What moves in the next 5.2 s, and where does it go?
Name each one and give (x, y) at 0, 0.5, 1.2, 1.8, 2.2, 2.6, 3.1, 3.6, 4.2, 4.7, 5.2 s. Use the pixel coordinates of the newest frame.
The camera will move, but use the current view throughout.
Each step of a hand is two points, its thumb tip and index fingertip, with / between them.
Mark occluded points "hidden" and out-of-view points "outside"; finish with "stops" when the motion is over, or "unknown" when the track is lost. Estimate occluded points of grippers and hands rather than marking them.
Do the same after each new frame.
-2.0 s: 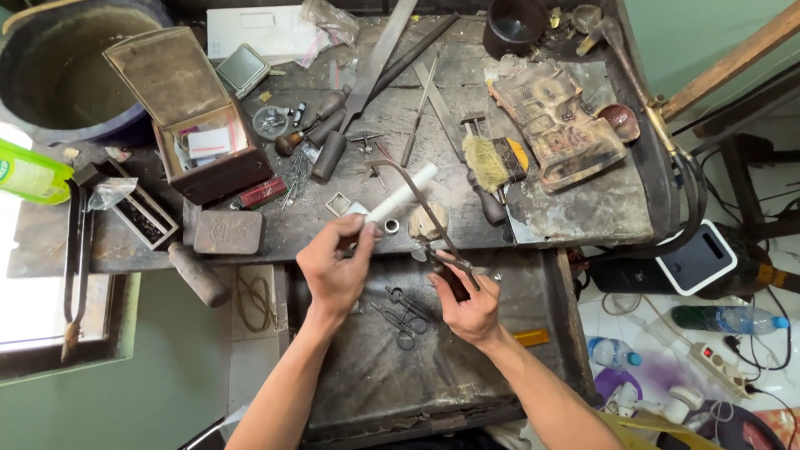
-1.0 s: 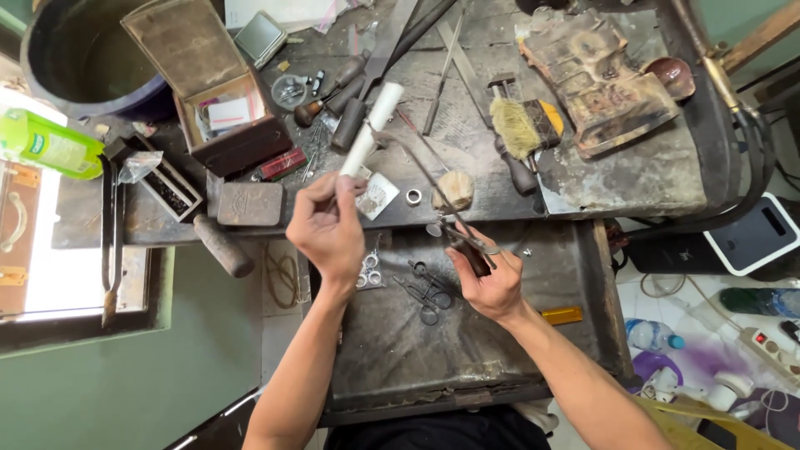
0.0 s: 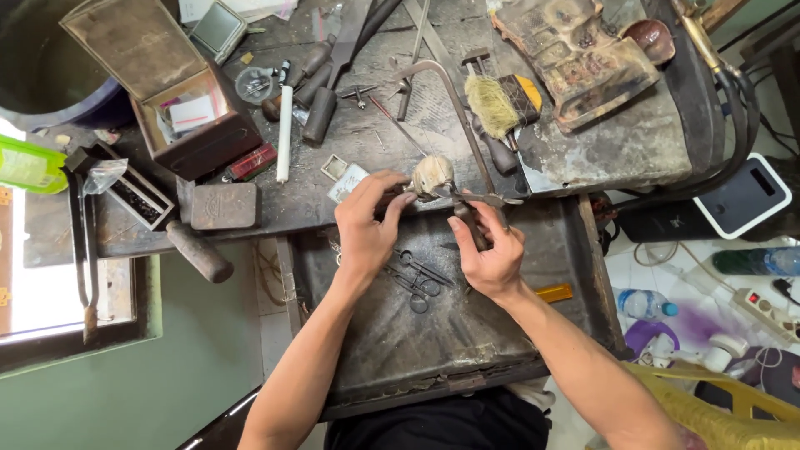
jeweler's saw: (470, 138) (461, 149) (474, 172) (463, 172) (463, 171) (484, 162) (466, 166) (473, 195) (466, 155) (473, 179) (475, 202)
wide silver ring: (409, 188) (413, 185) (430, 179) (435, 179) (430, 177) stops
left hand: (413, 191)/(409, 179) (414, 193)/(405, 177) (421, 180)/(428, 171) (432, 180)/(434, 171) (430, 175)/(429, 171) (431, 174)/(431, 170) (430, 175)/(430, 171) (429, 173)/(429, 172) (437, 173)/(433, 176) (429, 174)/(430, 173) (425, 174)/(429, 172)
right hand: (459, 218)/(468, 207) (460, 247)/(457, 218) (466, 256)/(470, 232) (460, 253)/(462, 233) (455, 250)/(458, 231) (470, 249)/(473, 232) (462, 244)/(461, 226) (463, 274)/(465, 253) (458, 239)/(456, 218) (457, 257)/(456, 234) (463, 287)/(466, 264)

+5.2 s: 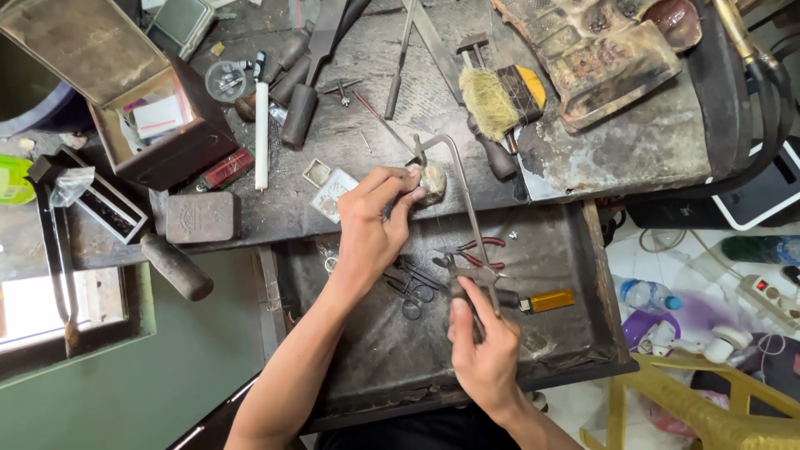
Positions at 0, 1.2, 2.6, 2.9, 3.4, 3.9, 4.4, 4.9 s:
jeweler's saw: (471, 215) (469, 196) (465, 178) (467, 191) (462, 173) (471, 213) (465, 197) (480, 198)
right hand: (456, 308)/(460, 282) (454, 282)/(456, 257) (454, 272)/(456, 243) (452, 274)/(455, 246) (452, 267)/(448, 242) (455, 308)/(459, 279) (446, 284)/(450, 256) (457, 291)/(464, 264)

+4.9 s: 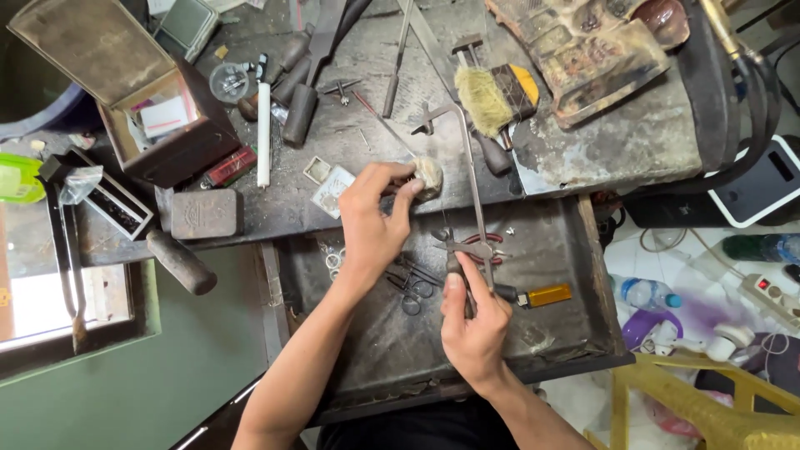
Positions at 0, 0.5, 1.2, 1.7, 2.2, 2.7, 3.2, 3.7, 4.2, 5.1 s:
jeweler's saw: (474, 190) (459, 176) (461, 196) (464, 203) (453, 165) (456, 199) (466, 220) (461, 191) (469, 207) (458, 194)
right hand: (452, 281)/(460, 255) (446, 264)/(448, 238) (451, 279)/(450, 254) (449, 290)/(451, 263) (438, 254)/(442, 227) (437, 280)/(442, 253) (443, 305)/(450, 279) (445, 279)/(449, 252) (463, 298)/(464, 269) (445, 279)/(450, 251)

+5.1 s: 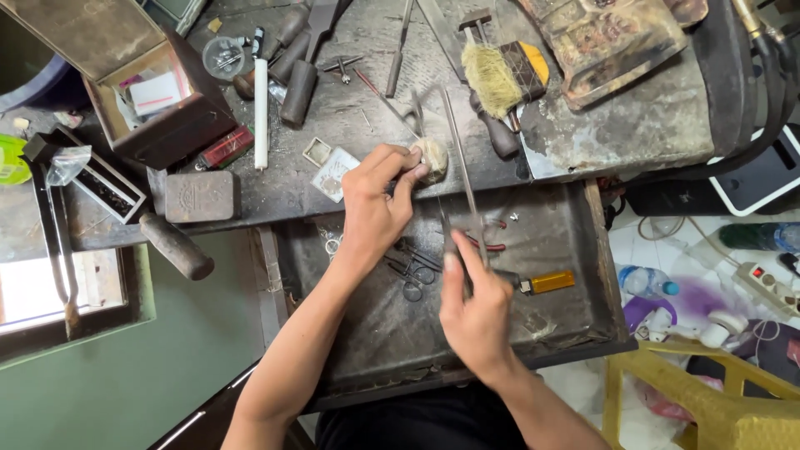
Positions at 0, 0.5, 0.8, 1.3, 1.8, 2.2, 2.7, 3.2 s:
jeweler's saw: (464, 175) (460, 166) (461, 157) (460, 183) (464, 202) (465, 200) (504, 173) (510, 75)
wide silver ring: (421, 161) (421, 159) (422, 159) (423, 158) (420, 157) (420, 156) (421, 158) (438, 185)
left hand: (419, 163)/(419, 169) (424, 160)/(419, 169) (424, 159)/(419, 169) (419, 161)/(416, 169) (417, 160)/(415, 170) (423, 156)/(416, 169) (424, 159)/(417, 164) (432, 193)/(429, 167)
right hand: (449, 262)/(454, 234) (447, 250)/(445, 225) (449, 240)/(447, 215) (437, 266)/(443, 239) (442, 283)/(447, 260) (446, 280)/(446, 260) (462, 262)/(463, 239) (448, 198)/(468, 161)

